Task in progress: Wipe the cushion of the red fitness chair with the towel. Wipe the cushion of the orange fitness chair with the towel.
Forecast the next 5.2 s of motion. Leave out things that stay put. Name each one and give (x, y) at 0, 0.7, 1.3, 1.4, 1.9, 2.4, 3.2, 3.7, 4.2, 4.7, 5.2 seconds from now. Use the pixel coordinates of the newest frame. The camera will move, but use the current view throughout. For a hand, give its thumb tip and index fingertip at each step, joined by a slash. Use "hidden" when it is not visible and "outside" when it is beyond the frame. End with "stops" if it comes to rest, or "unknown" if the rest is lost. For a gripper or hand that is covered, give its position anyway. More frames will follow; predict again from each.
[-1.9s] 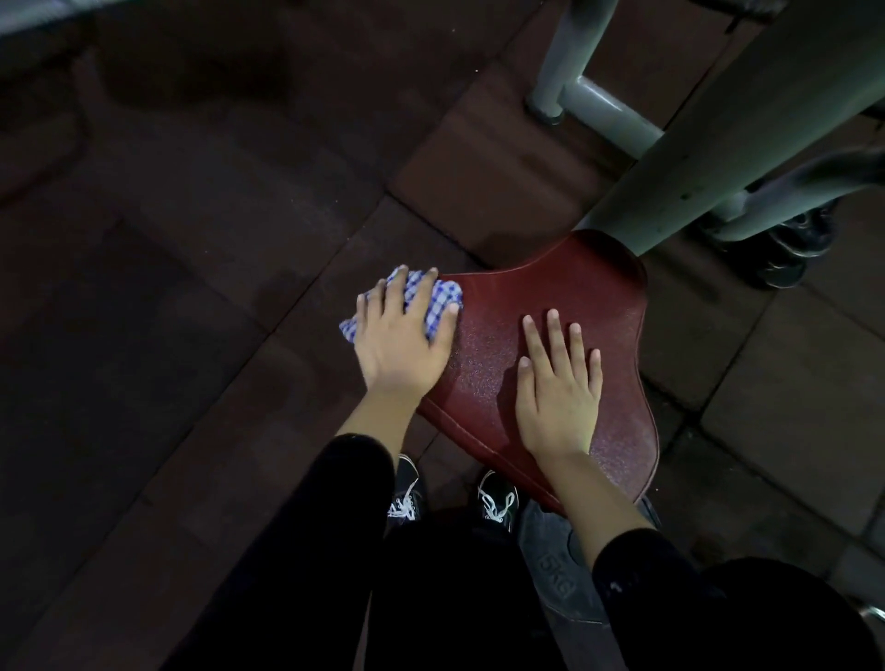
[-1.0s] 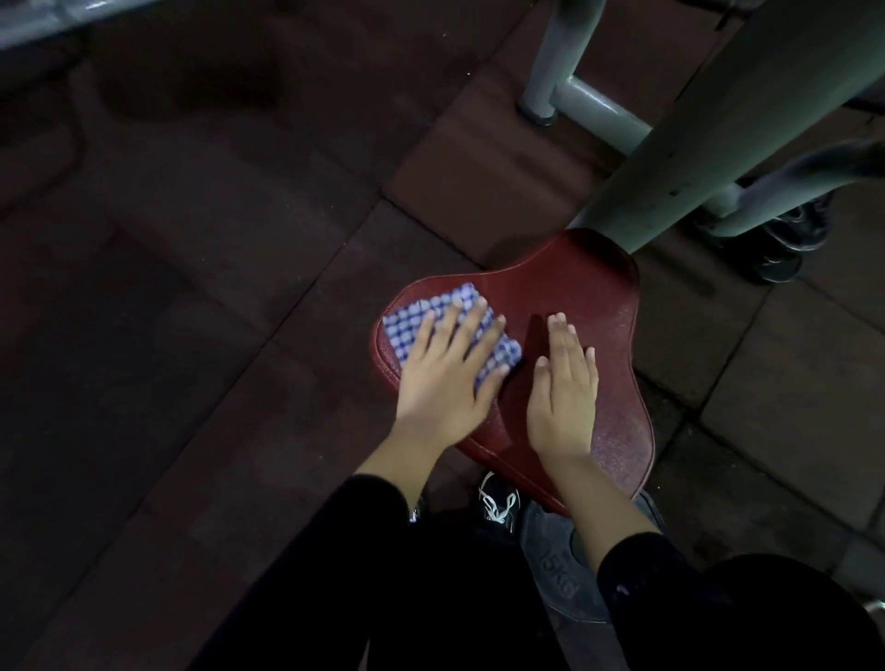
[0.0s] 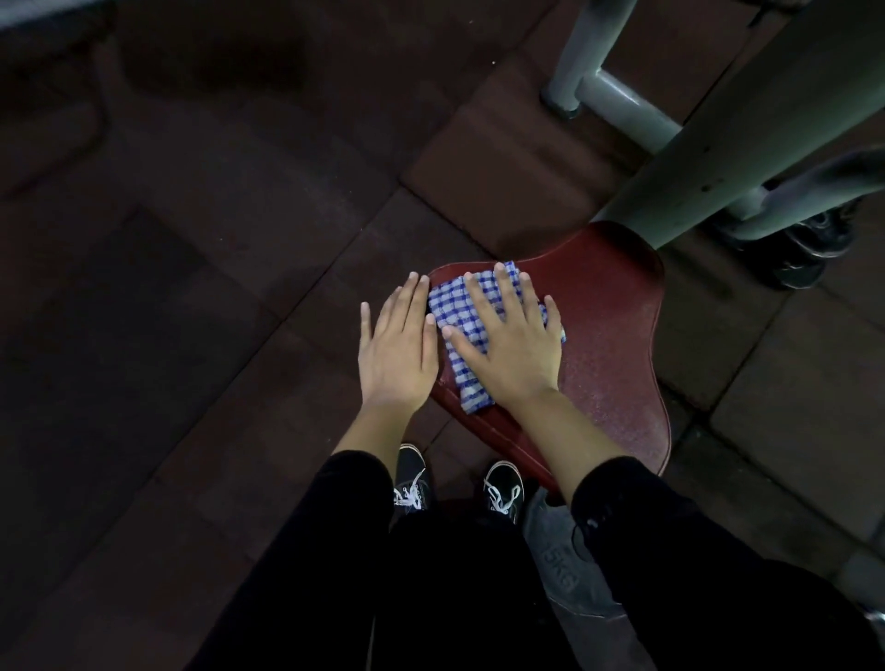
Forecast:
blue and white checkered towel: (484, 321) (468, 347) (194, 590) (92, 643) outside outside outside outside outside outside outside
left hand: (426, 314)/(418, 279) (414, 348)/(400, 333) (33, 639)/(13, 568) outside outside outside outside outside outside outside outside
right hand: (452, 326)/(473, 275) (458, 333)/(457, 293) (85, 582)/(72, 491) outside outside outside outside outside outside outside outside

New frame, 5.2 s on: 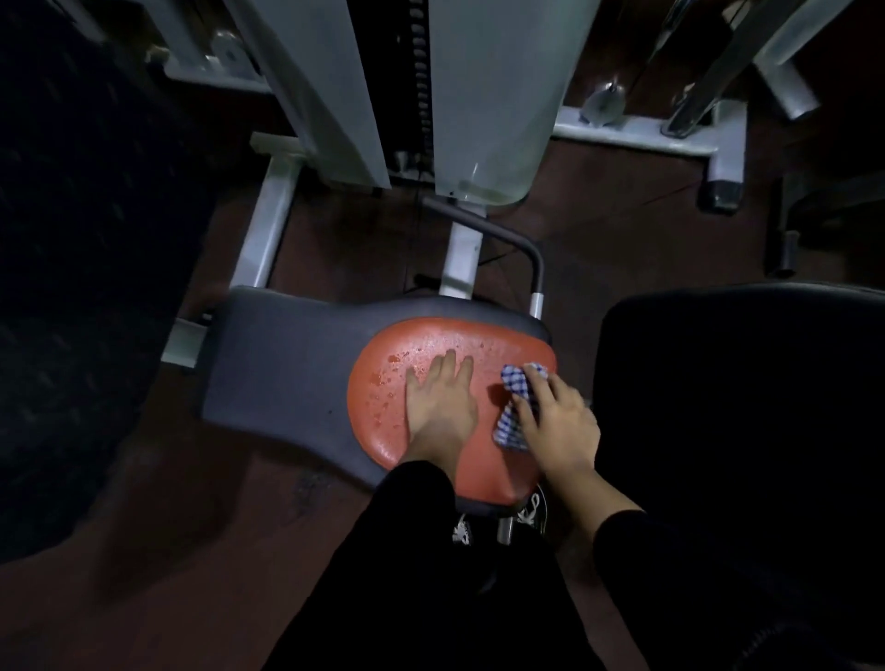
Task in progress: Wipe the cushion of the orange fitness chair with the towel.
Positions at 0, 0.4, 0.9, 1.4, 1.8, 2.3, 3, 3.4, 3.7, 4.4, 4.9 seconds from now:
blue and white checkered towel: (523, 405) (520, 378) (520, 378) (537, 371) (513, 368) (521, 391) (520, 395) (514, 404) (511, 427) (520, 475) (504, 488)
left hand: (469, 387)/(466, 344) (463, 372)/(465, 335) (458, 376)/(460, 342) (458, 376)/(459, 341) (458, 378)/(459, 341) (457, 376)/(456, 341) (459, 376)/(458, 342) (456, 388)/(456, 353) (440, 418)/(443, 383) (434, 418)/(441, 382) (433, 418)/(441, 381)
right hand: (519, 400)/(527, 371) (506, 376)/(512, 346) (495, 376)/(500, 344) (529, 361)/(538, 339) (482, 372)/(482, 343) (493, 394)/(504, 363) (489, 396)/(500, 367) (485, 408)/(495, 374) (481, 433)/(493, 394) (504, 479)/(515, 446) (480, 501)/(482, 466)

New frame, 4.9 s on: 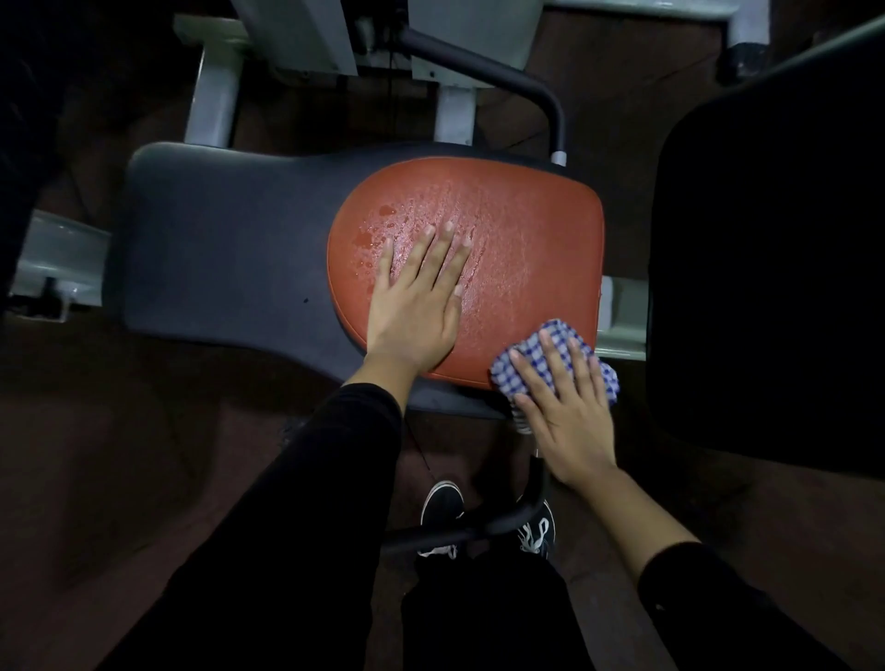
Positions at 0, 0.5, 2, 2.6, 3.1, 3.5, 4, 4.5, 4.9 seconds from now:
blue and white checkered towel: (553, 371) (527, 354) (500, 361) (505, 352) (497, 350) (471, 269) (479, 273) (487, 187) (459, 214)
left hand: (452, 285)/(458, 235) (452, 283)/(457, 235) (388, 261)/(395, 224) (388, 259)/(394, 223) (387, 258)/(393, 224) (387, 256)/(380, 217) (377, 263)/(360, 222) stops
right hand: (523, 391)/(520, 348) (495, 370)/(491, 325) (465, 391)/(446, 352) (470, 378)/(452, 337) (469, 377)/(447, 336) (437, 278)/(422, 240) (446, 301)/(425, 260) (455, 193)/(442, 161) (422, 233)/(406, 199)

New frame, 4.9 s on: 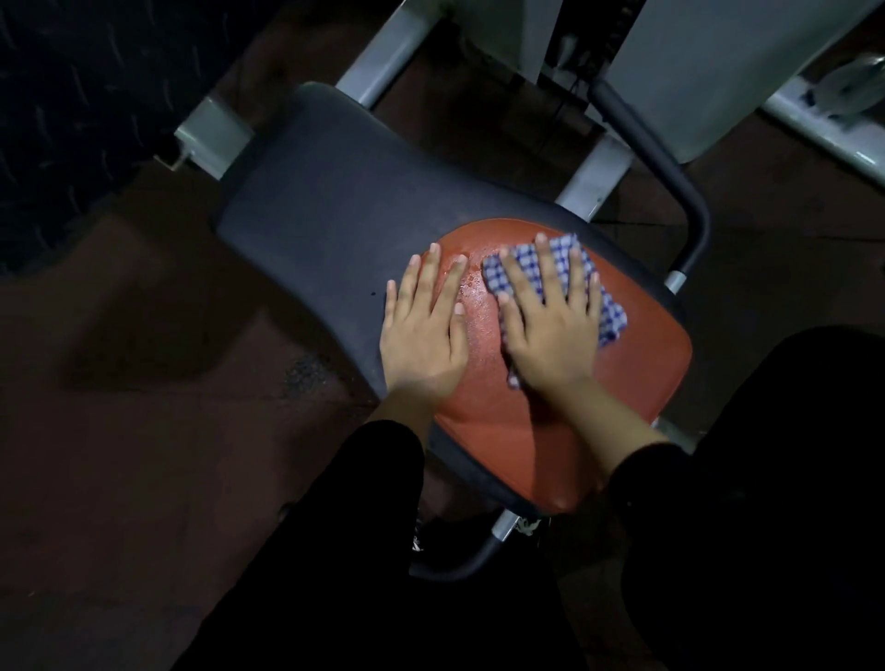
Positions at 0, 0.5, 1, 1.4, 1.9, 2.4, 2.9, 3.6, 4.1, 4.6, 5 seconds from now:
blue and white checkered towel: (550, 299) (556, 317) (563, 307) (533, 245) (489, 257) (506, 249) (508, 252) (462, 286) (462, 295) (449, 291) (415, 327)
left hand: (452, 304)/(456, 256) (452, 304)/(454, 258) (452, 304)/(454, 258) (447, 306)/(424, 264) (435, 317)/(404, 277) (429, 324)/(403, 281) (426, 324)/(404, 281) (416, 315)/(397, 281) (510, 301)/(496, 256) (508, 301)/(482, 246) (454, 307)/(430, 259)
right hand: (508, 297)/(511, 256) (514, 315)/(521, 274) (521, 302)/(531, 262) (499, 231)/(498, 196) (442, 260)/(438, 232) (455, 247)/(454, 215) (461, 245)/(460, 212) (427, 304)/(417, 257) (548, 321)/(572, 276) stops

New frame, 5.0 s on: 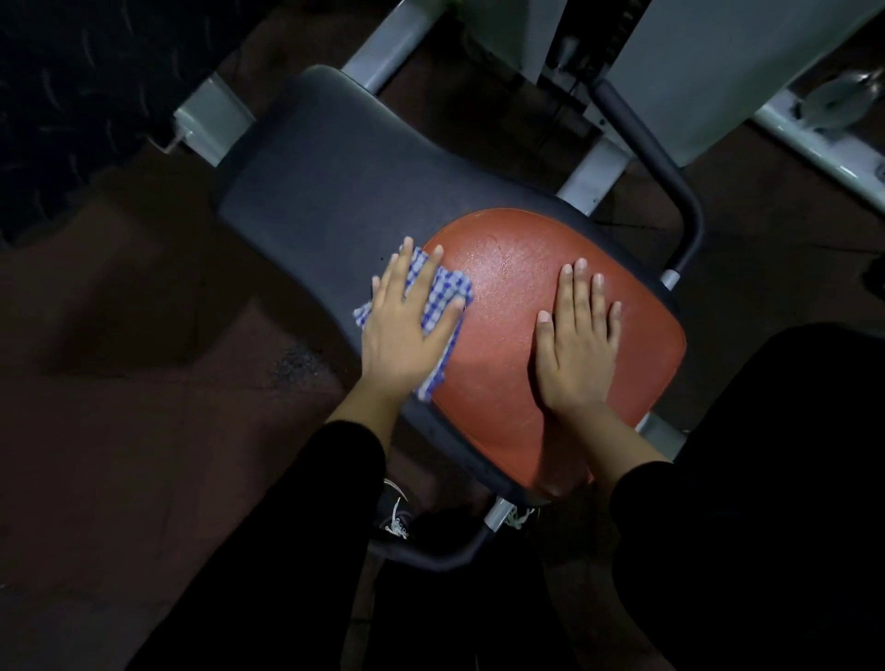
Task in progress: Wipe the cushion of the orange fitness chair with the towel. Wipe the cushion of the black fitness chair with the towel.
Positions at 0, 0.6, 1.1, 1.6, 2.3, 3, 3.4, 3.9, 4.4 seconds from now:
blue and white checkered towel: (418, 313) (415, 323) (463, 300) (463, 283) (511, 314) (482, 418) outside outside outside
left hand: (458, 293)/(434, 246) (447, 325)/(437, 277) (511, 323)/(505, 276) (518, 280)/(497, 229) (445, 312)/(438, 265) (389, 445)/(371, 391) outside outside outside
right hand: (550, 312)/(573, 268) (554, 317)/(573, 268) (558, 315)/(573, 270) (566, 312)/(576, 270) (476, 317)/(489, 274) (444, 380)/(446, 320) outside outside outside

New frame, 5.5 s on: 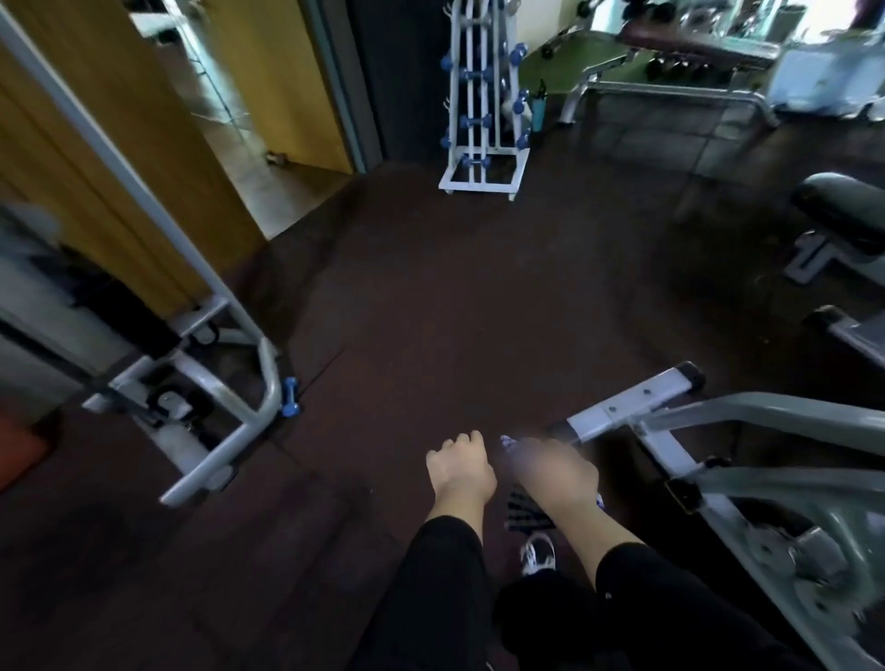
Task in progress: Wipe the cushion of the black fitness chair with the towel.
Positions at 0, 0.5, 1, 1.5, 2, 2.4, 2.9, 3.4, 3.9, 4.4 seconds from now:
blue and white checkered towel: (531, 487) (556, 292) (577, 207) (639, 170) (720, 130) (780, 111) (860, 110) outside (877, 149) (869, 201)
left hand: (483, 460)/(474, 435) (521, 270)/(519, 258) (555, 185)/(558, 180) (627, 147)/(636, 143) (709, 107)/(719, 103) (777, 89)/(794, 85) (865, 87)/(884, 88) outside outside outside
right hand: (519, 456)/(522, 444) (547, 265)/(552, 262) (575, 190)/(584, 188) (645, 153)/(655, 156) (726, 115)/(738, 117) (793, 97)/(804, 103) (880, 98)/outside outside outside (877, 200)/outside

